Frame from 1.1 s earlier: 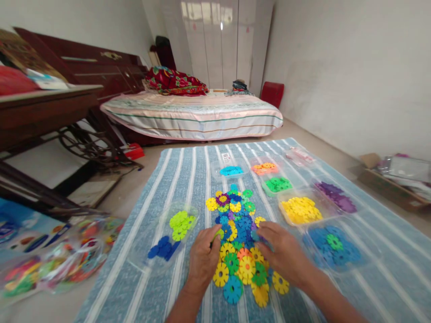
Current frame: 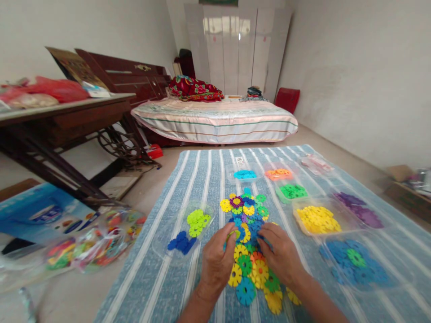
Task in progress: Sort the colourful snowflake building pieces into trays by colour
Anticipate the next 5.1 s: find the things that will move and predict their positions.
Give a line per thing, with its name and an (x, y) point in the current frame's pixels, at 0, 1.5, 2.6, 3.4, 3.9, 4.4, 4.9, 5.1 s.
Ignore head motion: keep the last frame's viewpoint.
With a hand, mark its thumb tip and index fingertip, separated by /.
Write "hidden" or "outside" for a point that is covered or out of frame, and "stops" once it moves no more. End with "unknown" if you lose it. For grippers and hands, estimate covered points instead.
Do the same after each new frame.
large turquoise snowflake piece: (246, 291) (247, 286) (258, 274) stops
left hand: (232, 235)/(235, 225) (241, 294)/(237, 257) (247, 250)/(248, 238) (242, 248)/(243, 241) (241, 247)/(241, 239) stops
right hand: (262, 238)/(256, 234) (267, 290)/(271, 255) (266, 258)/(266, 241) (270, 255)/(266, 243) (277, 250)/(272, 250) (280, 244)/(275, 245) (295, 232)/(289, 224) (269, 253)/(266, 240)

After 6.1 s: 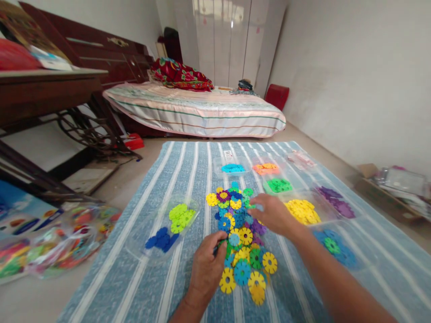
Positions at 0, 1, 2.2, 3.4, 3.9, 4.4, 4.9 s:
left hand: (224, 243)/(227, 236) (235, 247)/(232, 239) stops
right hand: (251, 207)/(250, 207) (257, 244)/(256, 248) (275, 224)/(273, 224) (274, 222)/(271, 221) (261, 227)/(256, 229) (262, 229)/(259, 230) (263, 228)/(263, 229)

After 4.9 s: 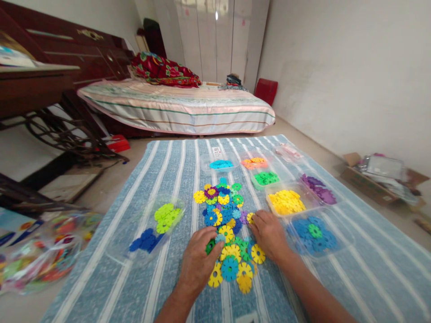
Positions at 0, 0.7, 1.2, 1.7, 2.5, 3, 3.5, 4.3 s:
purple snowflake piece: (244, 218) (244, 218) (248, 218) (259, 211) hidden hidden hidden hidden
right hand: (250, 222)/(251, 223) (260, 217)/(259, 215) (249, 225)/(249, 226) (265, 213)/(263, 220) (254, 218)/(253, 223) (244, 221)/(243, 222) (310, 184)/(311, 191) (261, 256)/(260, 252)

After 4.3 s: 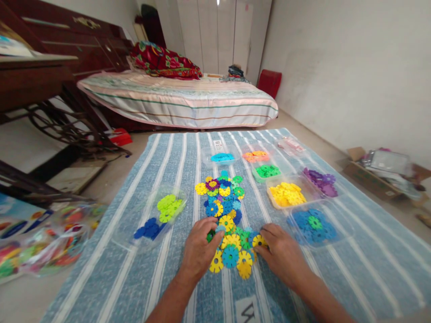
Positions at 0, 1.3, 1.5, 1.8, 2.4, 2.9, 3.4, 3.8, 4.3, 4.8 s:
green snowflake piece: (246, 240) (246, 241) (245, 243) (252, 226) hidden hidden hidden hidden hidden hidden
blue snowflake piece: hidden hidden hidden (257, 240) (257, 240) (257, 240) (257, 240) (257, 241) (258, 244) (302, 232)
right hand: (260, 245)/(259, 242) (250, 244)/(244, 238) (251, 243)/(246, 246) (257, 220)/(258, 225) (312, 211)/(314, 216) (317, 216)/(317, 226) (283, 172)/(282, 170) (258, 236)/(256, 235) (262, 243)/(259, 246) (293, 230)/(290, 224)

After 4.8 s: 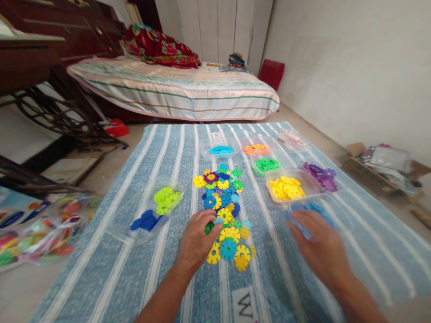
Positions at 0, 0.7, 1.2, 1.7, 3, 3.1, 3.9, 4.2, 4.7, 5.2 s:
large turquoise snowflake piece: (228, 249) (228, 253) (237, 243) (229, 181) hidden hidden hidden hidden hidden hidden
right hand: (291, 224)/(288, 217) (234, 255)/(226, 248) (243, 236)/(241, 242) (229, 162)/(232, 170) (250, 239)/(248, 239) (251, 235)/(251, 239) (244, 267)/(237, 250) (246, 263)/(238, 252) (251, 250)/(252, 258) (249, 256)/(244, 243)

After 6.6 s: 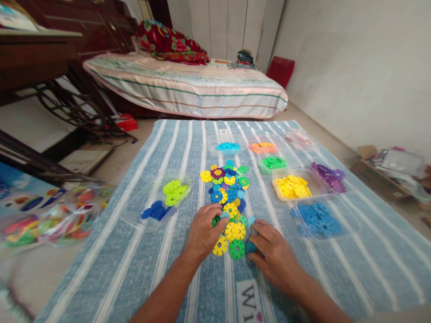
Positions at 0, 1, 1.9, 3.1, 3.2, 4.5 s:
teal snowflake piece: (251, 246) (252, 221) hidden hidden hidden hidden
right hand: (254, 252)/(247, 247) (255, 216)/(257, 223) (254, 225)/(252, 228) (251, 220)/(250, 224) (252, 228)/(250, 231) (259, 204)/(258, 204)

